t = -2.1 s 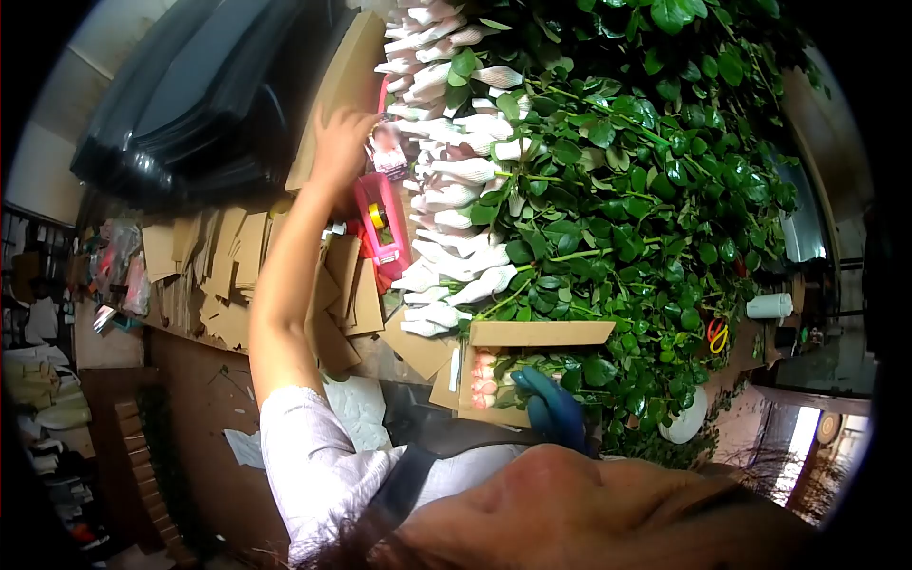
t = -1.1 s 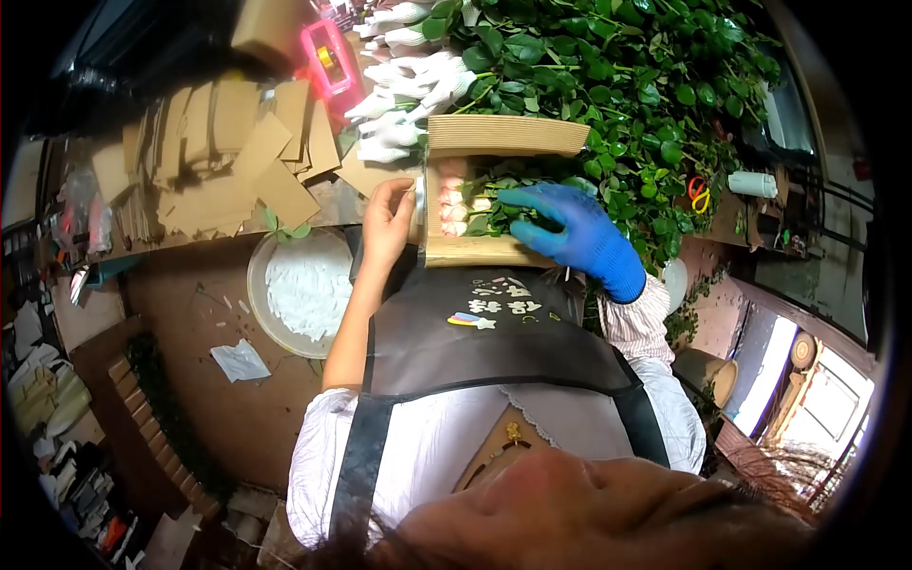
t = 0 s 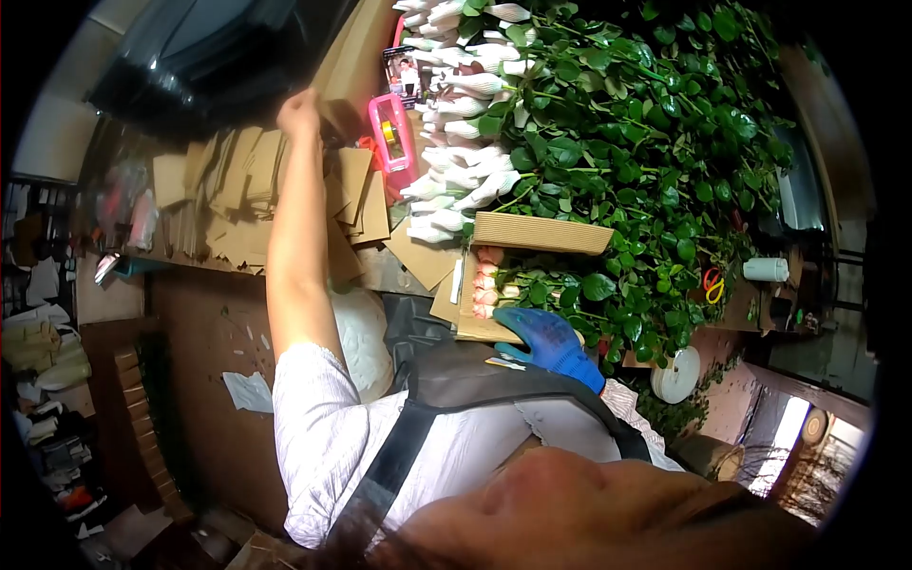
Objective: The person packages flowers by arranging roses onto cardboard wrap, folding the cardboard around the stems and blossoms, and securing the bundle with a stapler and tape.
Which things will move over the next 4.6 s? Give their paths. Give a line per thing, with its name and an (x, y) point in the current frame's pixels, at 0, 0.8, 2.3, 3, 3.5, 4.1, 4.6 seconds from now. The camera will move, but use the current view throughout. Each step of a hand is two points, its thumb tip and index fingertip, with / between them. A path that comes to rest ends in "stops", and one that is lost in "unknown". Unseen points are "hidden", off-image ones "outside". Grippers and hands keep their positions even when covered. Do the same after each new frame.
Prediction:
large corrugated cardboard sheet: (352, 57) (576, 156) (552, 173) (552, 166) (553, 161) (548, 187) (547, 181)
small cardboard piece: hidden (331, 260) (331, 260) (316, 265) (315, 277) (496, 287) (508, 296)
left hand: (311, 87)/(308, 89) (501, 318)/(482, 302) (515, 315)/(526, 274) (517, 314)/(528, 281) (514, 319)/(527, 286) (487, 299)/(496, 271) (503, 310)/(519, 267)
right hand: (500, 350)/(500, 312) (584, 287)/(579, 280) (491, 258)/(481, 220) (343, 274)/(325, 273) (351, 291)/(325, 290) (509, 287)/(521, 297) (511, 286)/(522, 300)

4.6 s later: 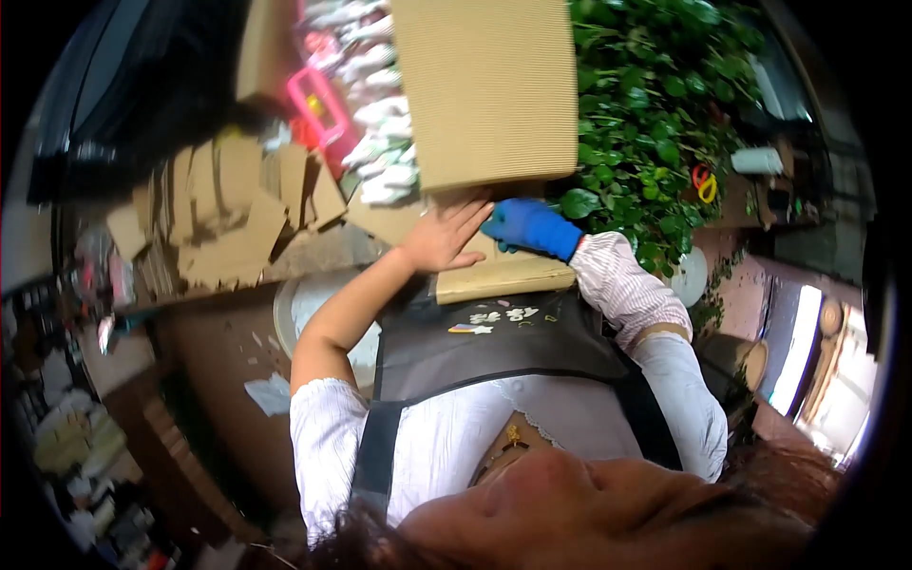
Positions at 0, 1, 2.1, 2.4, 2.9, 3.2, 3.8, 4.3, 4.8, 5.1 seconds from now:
small cardboard piece: (482, 239) (519, 233) (519, 233) (519, 233) (519, 233) (519, 233) hidden hidden hidden hidden
pink rose with leafy stem: hidden (634, 150) (726, 164) (573, 247) stops
pink rose with leafy stem: hidden hidden hidden hidden hidden (658, 141) (615, 228) (563, 230) stops
pink rose with leafy stem: hidden hidden hidden hidden hidden hidden hidden hidden (606, 144) (688, 133)
white net bud sleeve: hidden hidden (706, 64) (464, 259) (483, 259) stops
left hand: (481, 255)/(486, 205) (475, 241)/(491, 213) (477, 258)/(481, 227) (484, 266)/(472, 202) (479, 267)/(484, 245) (478, 268)/(481, 250) (477, 267)/(483, 228) (478, 266)/(474, 229) (475, 267)/(481, 233) (473, 262)/(486, 229)
right hand: (484, 227)/(500, 238) (620, 155)/(622, 137) (737, 205)/(747, 186) (592, 247)/(584, 236) (625, 212)/(620, 194) (652, 146)/(649, 132) (633, 227)/(612, 206) (594, 171)/(591, 155) (616, 156)/(613, 142) (717, 155)/(722, 136)

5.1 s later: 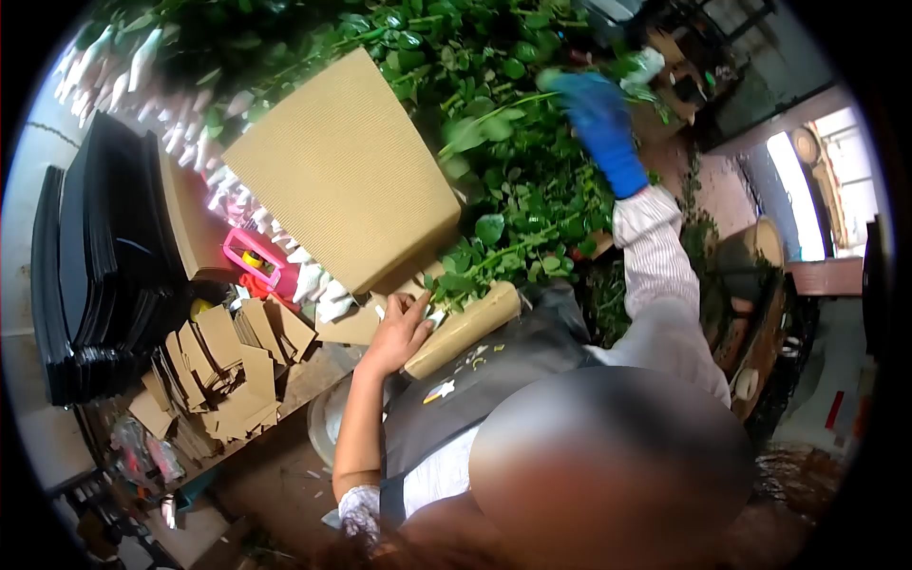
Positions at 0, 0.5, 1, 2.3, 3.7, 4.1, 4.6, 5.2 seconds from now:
pink rose with leafy stem: (520, 107) (514, 199) (486, 248) stops
pink rose with leafy stem: hidden hidden hidden (322, 33) (472, 218) (384, 288) stops
net-capped rose with leafy stem: hidden hidden hidden hidden (419, 103) (419, 103) (428, 100) (445, 128)
white net bud sleeve: hidden hidden hidden hidden (392, 298) (408, 283) stops
white net bud sleeve: hidden (384, 291) (411, 297) stops
left hand: (427, 327)/(424, 294) (423, 314)/(420, 304) (424, 316)/(411, 287) (413, 302)/(411, 288) (413, 300)/(395, 283) stops
right hand: (570, 101)/(558, 82) (602, 172)/(593, 156) (564, 203)/(555, 196) (366, 54)/(358, 48) (565, 187)/(555, 170) (550, 187)/(533, 174) (505, 159)/(500, 145) (538, 121)/(515, 99)

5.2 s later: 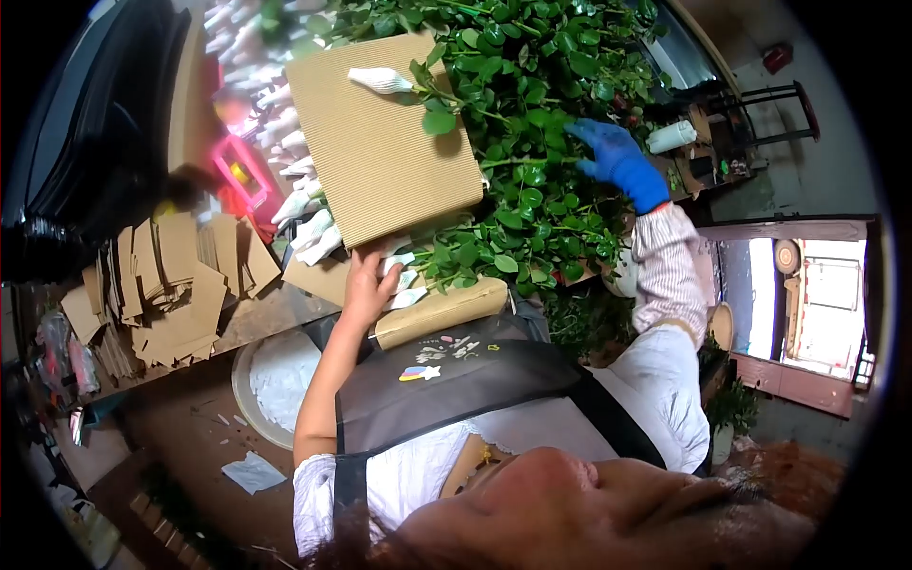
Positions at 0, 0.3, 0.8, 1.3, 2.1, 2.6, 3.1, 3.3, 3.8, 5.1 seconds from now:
pink rose with leafy stem: (487, 271) (487, 271) (487, 271) (487, 271) (487, 271) (487, 271) (487, 271) (487, 271) (487, 271) (438, 288)
pink rose with leafy stem: hidden hidden (508, 64) (615, 89) (434, 228) (420, 225) (411, 233) (390, 236) stops
white net bud sleeve: hidden hidden outside (535, 90) (383, 244) (342, 258) hidden hidden hidden hidden
white net bud sleeve: (391, 250) (391, 250) (391, 250) (391, 250) (391, 250) (391, 250) (380, 255) (339, 289) hidden hidden
white net bud sleeve: hidden hidden (389, 266) (389, 266) (389, 266) (389, 266) (389, 266) (389, 266) (340, 275) hidden
white net bud sleeve: (406, 298) (406, 298) (406, 298) (406, 298) (406, 298) (406, 298) (406, 298) (406, 298) (406, 298) (376, 307)
left hand: (398, 267)/(386, 243) (399, 267)/(389, 240) (398, 268)/(386, 244) (396, 265)/(379, 241) (396, 265)/(383, 242) (330, 266)/(336, 278) (359, 257)/(363, 269) (326, 276)/(326, 291) (331, 281)/(332, 289) (354, 311)/(351, 317)
right hand: (581, 143)/(570, 115) (491, 174)/(485, 156) (551, 111)/(536, 95) (683, 131)/(687, 111) (423, 248)/(428, 230) (419, 242)/(434, 233) (423, 247)/(431, 235) (420, 252)/(434, 237) (423, 258)/(432, 238) (427, 285)/(431, 280)

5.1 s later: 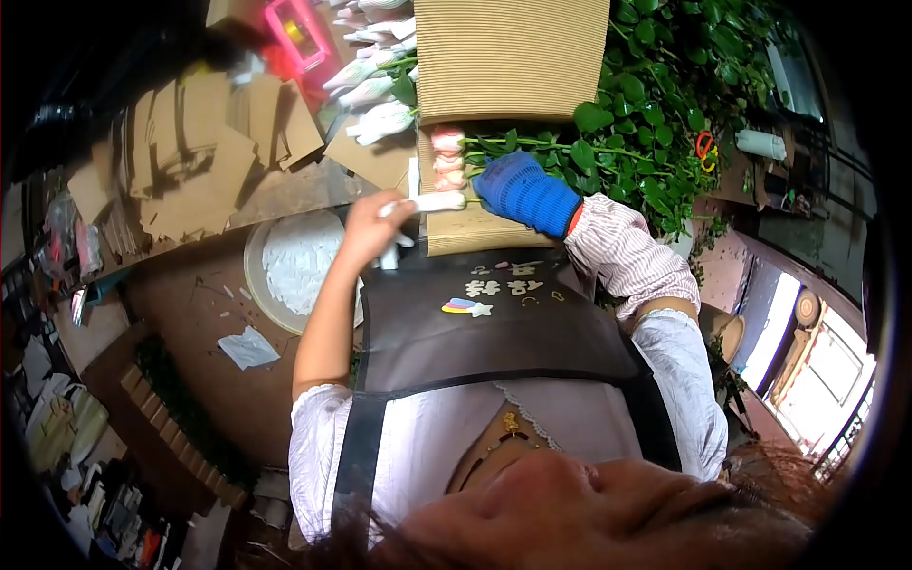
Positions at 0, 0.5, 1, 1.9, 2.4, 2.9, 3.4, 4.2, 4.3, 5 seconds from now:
large corrugated cardboard sheet: (509, 64) (509, 64) (509, 64) (509, 64) (509, 64) (509, 64) (509, 64) (529, 247) (515, 237) (483, 194)
pink rose with leafy stem: (527, 145) (527, 145) (527, 145) (527, 145) (467, 148) (467, 150) (467, 152) hidden hidden hidden
left hand: (403, 204)/(396, 210) (444, 202)/(414, 161) (459, 208)/(431, 150) (455, 177)/(444, 159) (454, 167)/(435, 138) (455, 159)/(441, 144) (453, 158)/(439, 146) (441, 158)/(435, 138) (429, 157)/(429, 141) (483, 194)/(509, 158)
right hand: (490, 193)/(494, 189) (486, 196)/(491, 193) (476, 186)/(486, 182) (477, 165)/(488, 153) (474, 163)/(477, 151) (480, 157)/(458, 136) (479, 161)/(456, 139) (567, 175)/(551, 148) (534, 185)/(523, 155) (490, 248)/(468, 214)

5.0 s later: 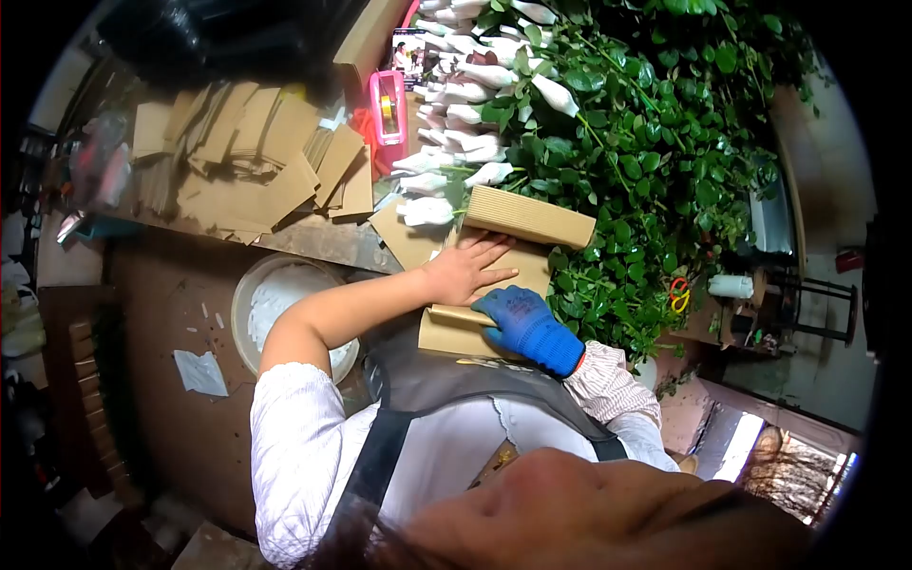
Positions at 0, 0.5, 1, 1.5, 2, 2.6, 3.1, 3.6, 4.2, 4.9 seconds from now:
large corrugated cardboard sheet: (492, 292) (455, 316) (476, 318) (492, 321) (494, 313) (530, 297) stops
small cardboard piece: (355, 185) (330, 178) (342, 168) (485, 270) (482, 269) (494, 266) stops
net-capped rose with leafy stem: (613, 154) (613, 154) (613, 154) (613, 154) (613, 154) (642, 165) hidden hidden hidden hidden
net-capped rose with leafy stem: hidden hidden hidden hidden hidden hidden hidden hidden (633, 230) (580, 311)
left hand: (489, 295)/(517, 270) (497, 291)/(518, 267) (492, 301)/(511, 269) (477, 291)/(494, 259) (469, 287)/(473, 280) (475, 289)/(482, 282) (474, 289)/(483, 280) (476, 286)/(484, 277) (475, 288)/(483, 279) (472, 305)/(489, 241)
right hand: (486, 338)/(475, 306) (334, 172)/(328, 155) (384, 183)/(365, 165) (497, 281)/(503, 290) (494, 287)/(505, 285) (671, 220)/(685, 202) (656, 120)/(671, 78) (661, 128)/(677, 92) (631, 224)/(631, 210) (641, 329)/(634, 309)

